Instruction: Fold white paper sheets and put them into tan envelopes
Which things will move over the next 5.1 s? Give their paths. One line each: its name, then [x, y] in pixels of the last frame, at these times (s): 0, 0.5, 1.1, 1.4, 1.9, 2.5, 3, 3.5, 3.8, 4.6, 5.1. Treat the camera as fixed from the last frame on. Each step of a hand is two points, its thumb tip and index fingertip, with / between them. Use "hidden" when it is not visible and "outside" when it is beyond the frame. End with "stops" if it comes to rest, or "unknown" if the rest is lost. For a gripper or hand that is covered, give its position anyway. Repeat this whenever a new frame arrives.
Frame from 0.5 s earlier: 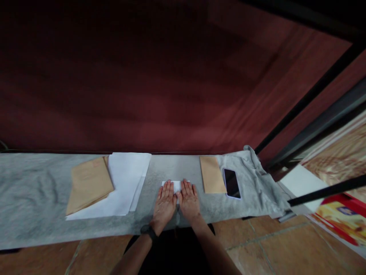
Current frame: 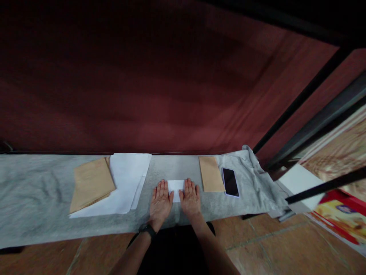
folded white paper sheet: [176, 191] [176, 191] [175, 191] [175, 190] [175, 190] [171, 174] [175, 190] stops
left hand: [171, 194]/[166, 183] [171, 194]/[165, 183] [170, 207]/[166, 193] [176, 202]/[176, 189] [177, 202]/[177, 189] [174, 205]/[175, 190] [177, 211]/[177, 197] [173, 197]/[177, 183] [171, 197]/[170, 184] [166, 199]/[168, 188] [172, 205]/[169, 191]
right hand: [182, 191]/[186, 181] [178, 207]/[181, 194] [180, 207]/[181, 194] [184, 198]/[181, 191] [182, 184]/[181, 178] [182, 175]/[179, 173] [185, 204]/[179, 199] [176, 195]/[176, 185] [178, 197]/[181, 186] [182, 196]/[184, 186] [184, 207]/[186, 195]

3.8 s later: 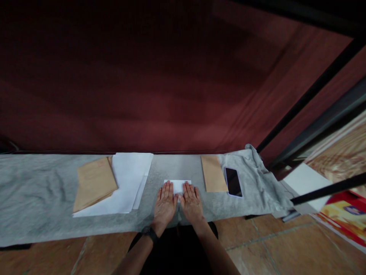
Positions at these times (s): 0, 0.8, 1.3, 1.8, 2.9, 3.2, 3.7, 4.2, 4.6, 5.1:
folded white paper sheet: [177, 190] [178, 192] [178, 191] [178, 191] [178, 191] [177, 191] [178, 191] [177, 191] [178, 191] [181, 177]
left hand: [174, 196]/[172, 183] [168, 198]/[170, 187] [174, 204]/[171, 190] [180, 195]/[177, 183] [172, 193]/[167, 183] [181, 207]/[180, 193] [175, 207]/[176, 192] [171, 206]/[165, 193] [171, 187]/[174, 177] [173, 178]/[175, 178]
right hand: [180, 197]/[183, 185] [185, 196]/[186, 185] [186, 207]/[188, 194] [188, 207]/[189, 195] [185, 193]/[189, 182] [186, 192]/[189, 181] [182, 206]/[185, 194] [185, 207]/[188, 193] [185, 206]/[187, 193] [194, 203]/[195, 190]

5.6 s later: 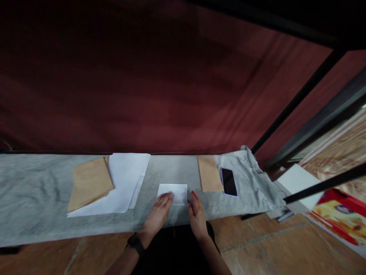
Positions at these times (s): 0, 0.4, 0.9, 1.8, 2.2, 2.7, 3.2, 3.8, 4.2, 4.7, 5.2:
left hand: [165, 208]/[174, 199] [171, 207]/[176, 196] [171, 201]/[169, 188] [172, 201]/[169, 188] [167, 205]/[162, 192] [173, 207]/[173, 194] [172, 206]/[172, 193] [171, 202]/[166, 188] [172, 202]/[166, 188] [176, 214]/[178, 198] [178, 220]/[180, 200]
right hand: [191, 206]/[190, 192] [176, 199]/[175, 190] [178, 198]/[182, 186] [174, 204]/[178, 192] [176, 207]/[182, 193] [180, 205]/[181, 194] [177, 202]/[179, 191] [182, 202]/[185, 190] [176, 200]/[179, 189] [180, 201]/[182, 190] [183, 201]/[185, 190]

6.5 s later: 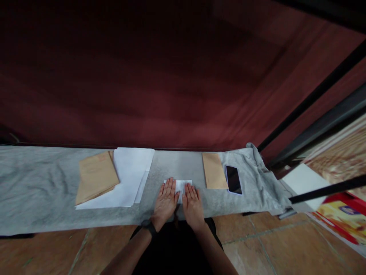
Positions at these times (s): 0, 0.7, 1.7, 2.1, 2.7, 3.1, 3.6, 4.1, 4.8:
left hand: [176, 195]/[175, 180] [172, 194]/[167, 181] [166, 205]/[174, 197] [168, 199]/[173, 196] [170, 195]/[167, 182] [166, 197]/[170, 187] [182, 203]/[186, 192] [184, 208]/[186, 195] [176, 200]/[175, 186]
right hand: [185, 197]/[184, 186] [186, 193]/[189, 182] [189, 203]/[189, 191] [191, 204]/[190, 190] [193, 186]/[191, 187] [193, 191]/[192, 183] [191, 192]/[191, 186] [185, 200]/[183, 190] [185, 203]/[189, 190]

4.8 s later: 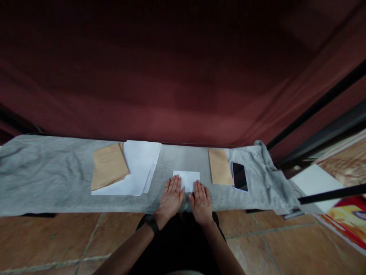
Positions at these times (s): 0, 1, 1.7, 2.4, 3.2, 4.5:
folded white paper sheet: [186, 182] [180, 176] [181, 182] [184, 188] [187, 191] [180, 186]
left hand: [182, 192]/[181, 179] [179, 185]/[178, 173] [177, 184]/[174, 173] [174, 185]/[171, 175] [173, 192]/[182, 186] [179, 186]/[182, 177]
right hand: [191, 196]/[195, 183] [190, 184]/[193, 174] [194, 185]/[199, 175] [192, 192]/[196, 180] [192, 192]/[195, 180] [186, 188]/[185, 177]

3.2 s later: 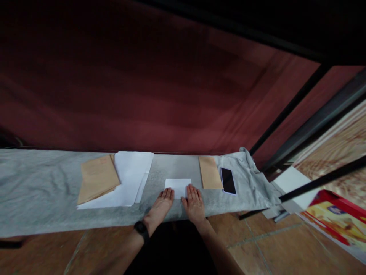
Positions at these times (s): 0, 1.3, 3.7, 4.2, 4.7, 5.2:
folded white paper sheet: [178, 189] [171, 185] [174, 193] [190, 179] stops
tan envelope: [99, 179] [99, 179] [151, 184] [163, 186] [167, 194] [170, 198]
left hand: [165, 201]/[174, 194] [171, 194]/[174, 185] [163, 193]/[155, 198] [175, 197]/[171, 200] [180, 208]/[181, 186] [178, 208]/[182, 185]
right hand: [184, 199]/[187, 187] [178, 196]/[177, 185] [181, 194]/[181, 186] [182, 191]/[179, 192] [188, 194]/[187, 195] [194, 194]/[193, 194]

